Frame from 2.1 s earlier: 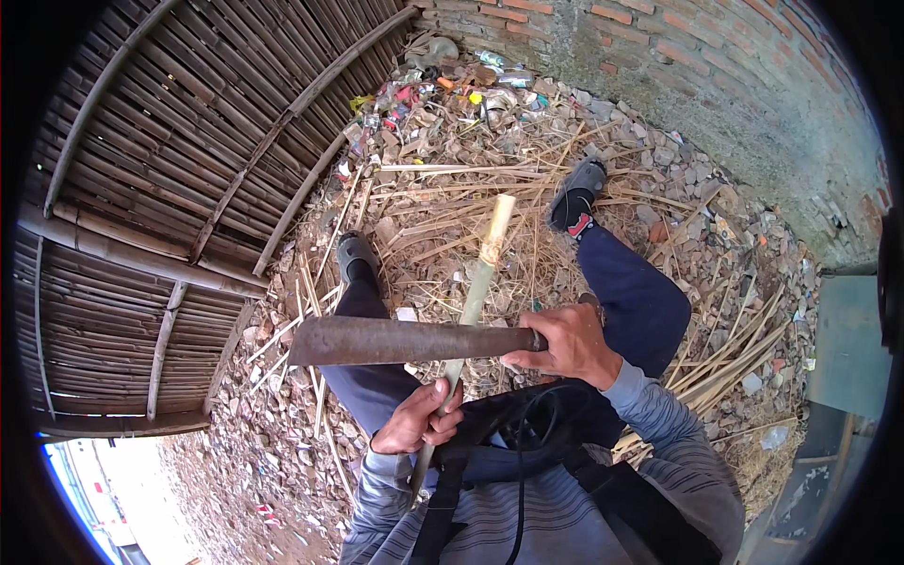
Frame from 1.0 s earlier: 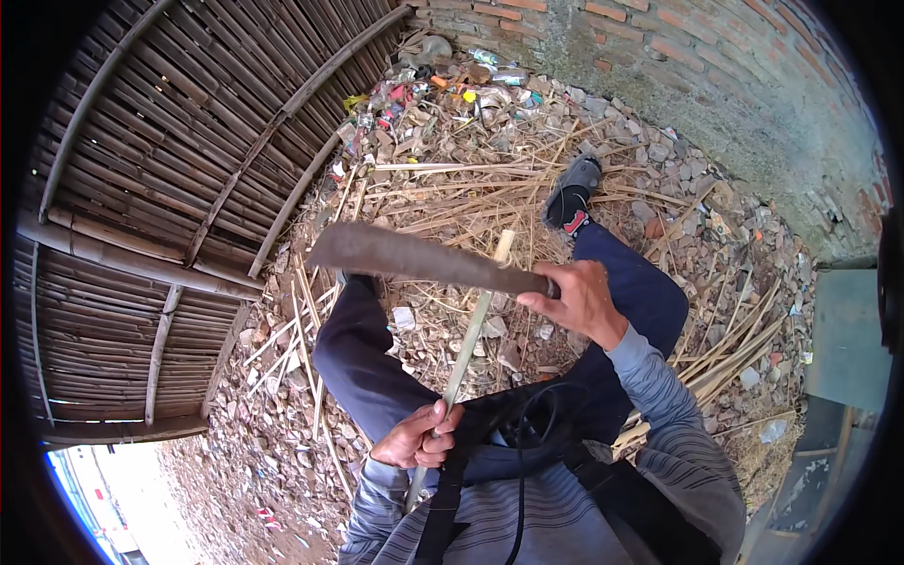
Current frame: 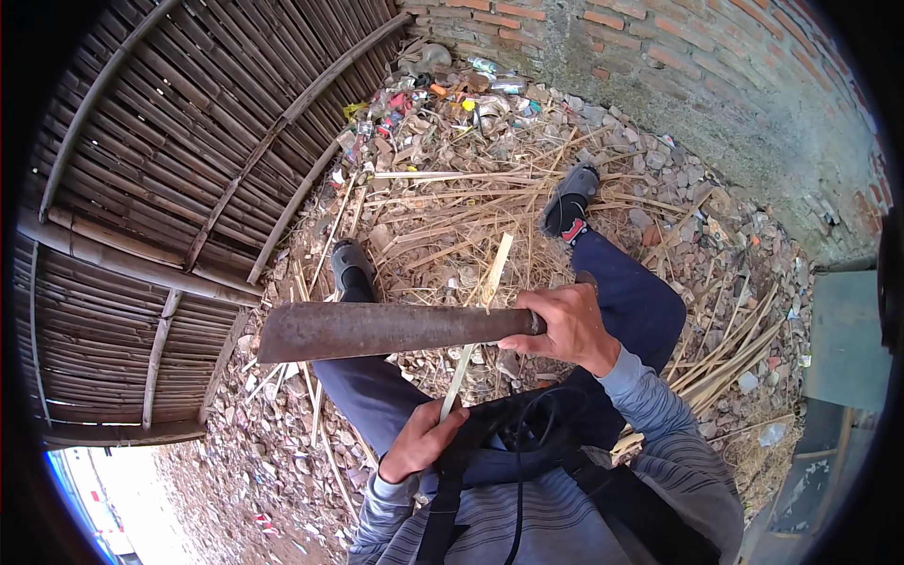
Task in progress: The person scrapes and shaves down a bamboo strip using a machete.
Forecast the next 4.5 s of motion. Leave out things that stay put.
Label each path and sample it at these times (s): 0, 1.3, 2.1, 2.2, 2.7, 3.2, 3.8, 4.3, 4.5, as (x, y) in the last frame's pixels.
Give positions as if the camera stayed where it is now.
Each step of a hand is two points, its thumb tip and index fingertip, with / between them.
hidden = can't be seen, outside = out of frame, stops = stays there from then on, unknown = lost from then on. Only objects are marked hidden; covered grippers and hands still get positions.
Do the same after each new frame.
rusty machete: (420, 328) (436, 256) (424, 305) (434, 265) (436, 250) (539, 123) (426, 342) (425, 339) (428, 320)
left hand: (469, 415)/(456, 429) (455, 414)/(450, 402) (457, 413)/(454, 433) (455, 412)/(452, 432) (452, 414)/(450, 425) (444, 433)/(443, 452) (445, 412)/(446, 435) (445, 417)/(440, 442) (446, 415)/(440, 440)
right hand: (498, 347)/(527, 311) (513, 316)/(539, 289) (505, 329)/(528, 297) (512, 311)/(533, 284) (511, 300)/(533, 278) (576, 196)/(575, 222) (498, 360)/(524, 326) (500, 352)/(525, 320) (501, 348)/(523, 313)

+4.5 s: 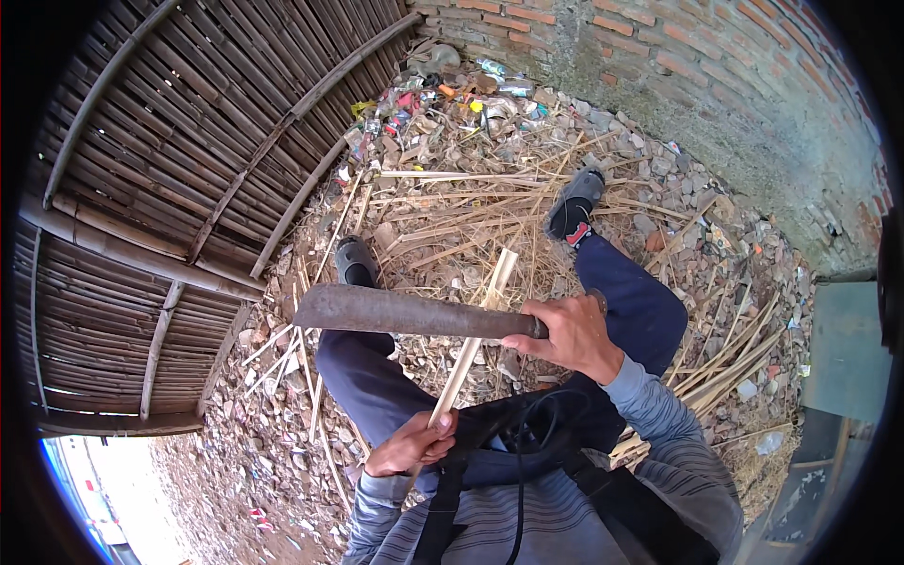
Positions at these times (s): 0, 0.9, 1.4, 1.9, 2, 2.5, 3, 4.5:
rusty machete: (432, 318) (429, 323) (438, 305) (429, 342) (441, 288) (445, 285) (456, 323) (431, 318)
split bamboo strip: (458, 373) (453, 364) (439, 359) (433, 366) (443, 353) (450, 365) stops
left hand: (448, 414)/(440, 439) (439, 411)/(451, 430) (429, 399)/(441, 421) (430, 392)/(431, 419) (431, 395)/(432, 425) (436, 402)/(432, 430) (437, 405)/(431, 433) (437, 402)/(425, 431)
right hand: (505, 348)/(527, 314) (506, 347)/(528, 323) (511, 341)/(538, 316) (505, 359)/(532, 322) (513, 330)/(541, 298) (515, 332)/(537, 299) (529, 341)/(548, 304) (503, 347)/(525, 322)

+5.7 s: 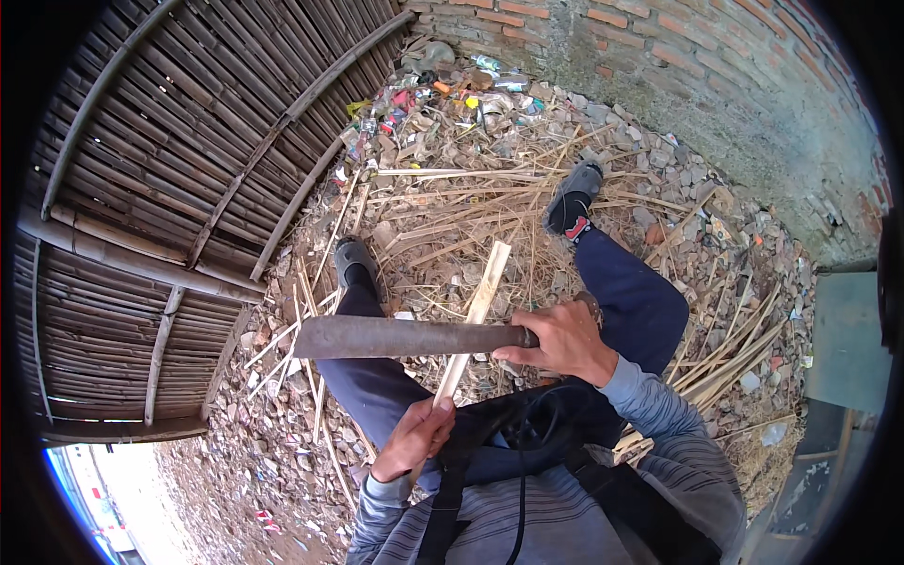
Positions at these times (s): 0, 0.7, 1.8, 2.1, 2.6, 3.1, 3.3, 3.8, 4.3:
rusty machete: (429, 338) (426, 324) (565, 101) (529, 78) (475, 51) (484, 5) outside outside outside
split bamboo strip: (455, 367) (452, 361) (447, 288) (446, 283) (423, 298) (413, 321) (416, 330) (395, 355) (384, 275)
left hand: (446, 399)/(442, 428) (446, 396)/(443, 427) (449, 331)/(440, 340) (440, 329)/(435, 340) (417, 346)/(420, 355) (412, 371)/(418, 387) (414, 379)/(423, 401) (393, 411)/(409, 417) (396, 291)/(408, 293)
right hand: (501, 350)/(523, 320) (495, 338)/(511, 309) (508, 210)/(499, 202) (491, 186)/(491, 185) (447, 191)/(456, 192) (440, 203)/(452, 201) (452, 198)/(458, 198) (519, 110)/(505, 124) (480, 103)/(479, 106)

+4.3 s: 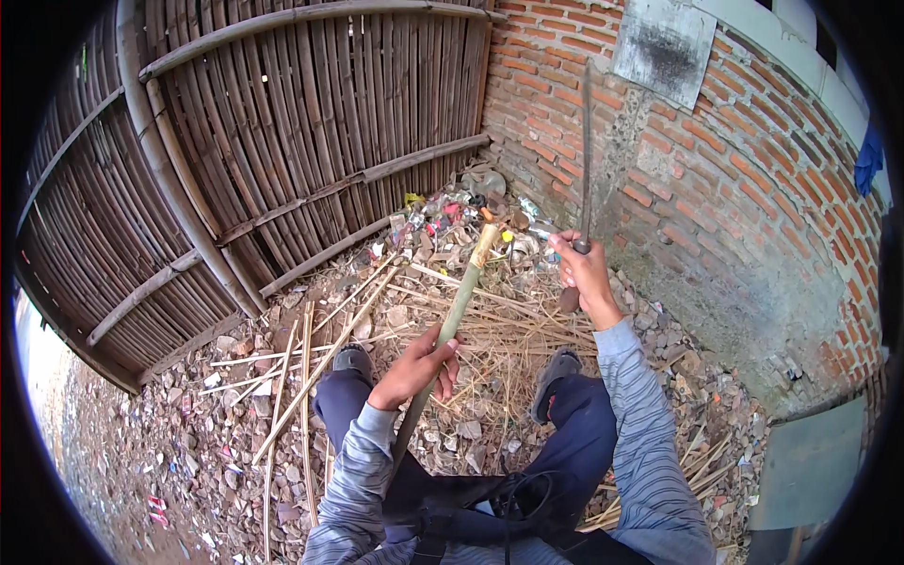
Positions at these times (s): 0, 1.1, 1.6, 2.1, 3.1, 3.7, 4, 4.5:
rusty machete: (586, 172) (448, 293) (445, 291) (441, 303) (455, 284) (451, 283) (500, 234) (478, 253)
split bamboo strip: (449, 328) (465, 328) stops
left hand: (457, 341)/(459, 348) (473, 331)/(464, 341) (469, 339)/(463, 341) (470, 340)/(464, 343) (470, 353)/(466, 347) (467, 356)/(467, 347) (468, 355)/(464, 351) (469, 333)/(467, 349)
right hand: (555, 239)/(551, 241) (488, 316)/(500, 313) (486, 313)/(498, 312) (485, 317)/(497, 307) (498, 303)/(507, 297) (493, 302)/(503, 294) (519, 272)/(529, 283) (517, 284)/(525, 291)

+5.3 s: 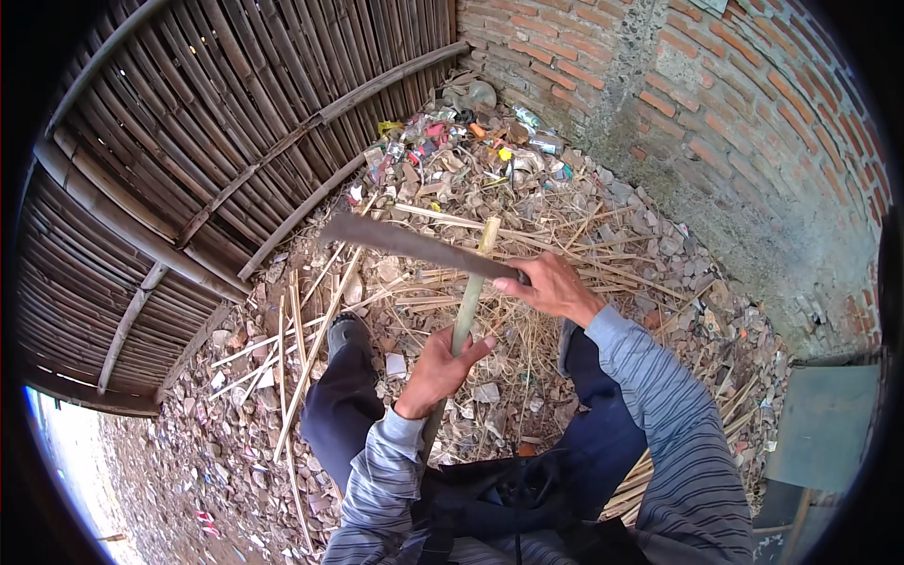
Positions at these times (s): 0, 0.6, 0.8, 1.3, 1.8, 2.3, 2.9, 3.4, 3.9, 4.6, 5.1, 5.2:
rusty machete: (438, 253) (427, 284) (440, 251) (430, 276) (433, 281) (438, 272) (452, 222) (454, 228) (473, 197) (431, 276) (431, 273) (430, 281)
left hand: (493, 338)/(470, 356) (472, 328)/(460, 342) (471, 333)/(460, 341) (465, 332)/(453, 339) (470, 339)/(458, 344) (474, 337)/(466, 346) (477, 337)/(468, 357) (480, 338)/(471, 363) (480, 340)/(472, 366) (475, 344)/(470, 359) (467, 345)/(477, 361) (470, 345)/(479, 360)
right hand: (497, 282)/(510, 272) (490, 301)/(502, 279) (494, 287)/(507, 272) (485, 305)/(499, 279) (494, 298)/(505, 279) (498, 290)/(509, 271) (507, 267)/(520, 256) (511, 270)/(524, 253) (521, 244)/(529, 247) (498, 302)/(510, 275) (493, 306)/(508, 281) (492, 314)/(507, 287)

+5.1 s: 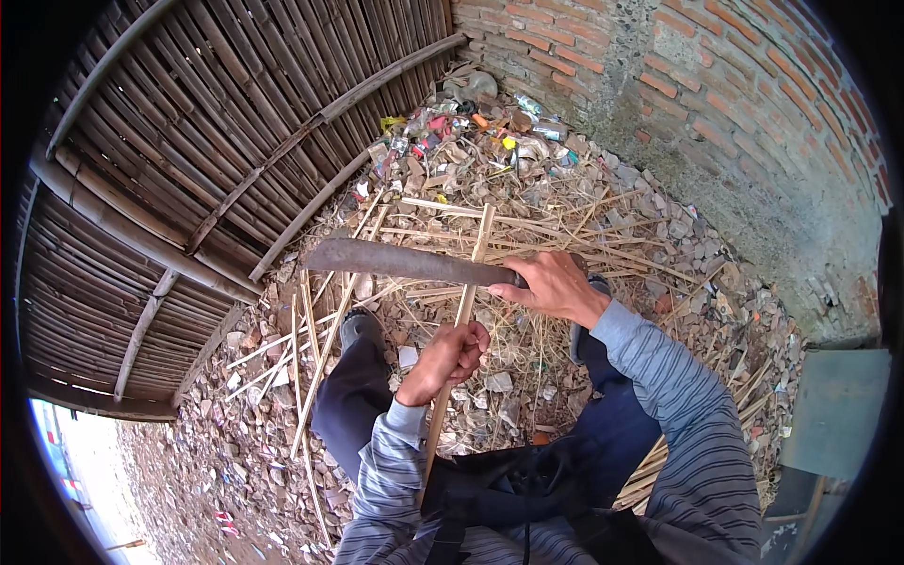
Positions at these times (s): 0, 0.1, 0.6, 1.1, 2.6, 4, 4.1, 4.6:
rusty machete: (431, 266) (430, 273) (436, 256) (429, 268) (433, 296) (440, 264) (430, 274) (464, 203)
left hand: (470, 334)/(480, 350) (473, 334)/(482, 349) (482, 325)/(488, 348) (496, 328)/(480, 355) (506, 357)/(459, 356) (497, 348)/(458, 353) (496, 347)/(457, 354) (499, 345)/(463, 362)
right hand: (493, 294)/(508, 269) (492, 302)/(507, 275) (494, 289)/(512, 270) (487, 296)/(506, 271) (522, 297)/(512, 282) (522, 288)/(508, 271) (516, 296)/(503, 283) (534, 260)/(538, 253)

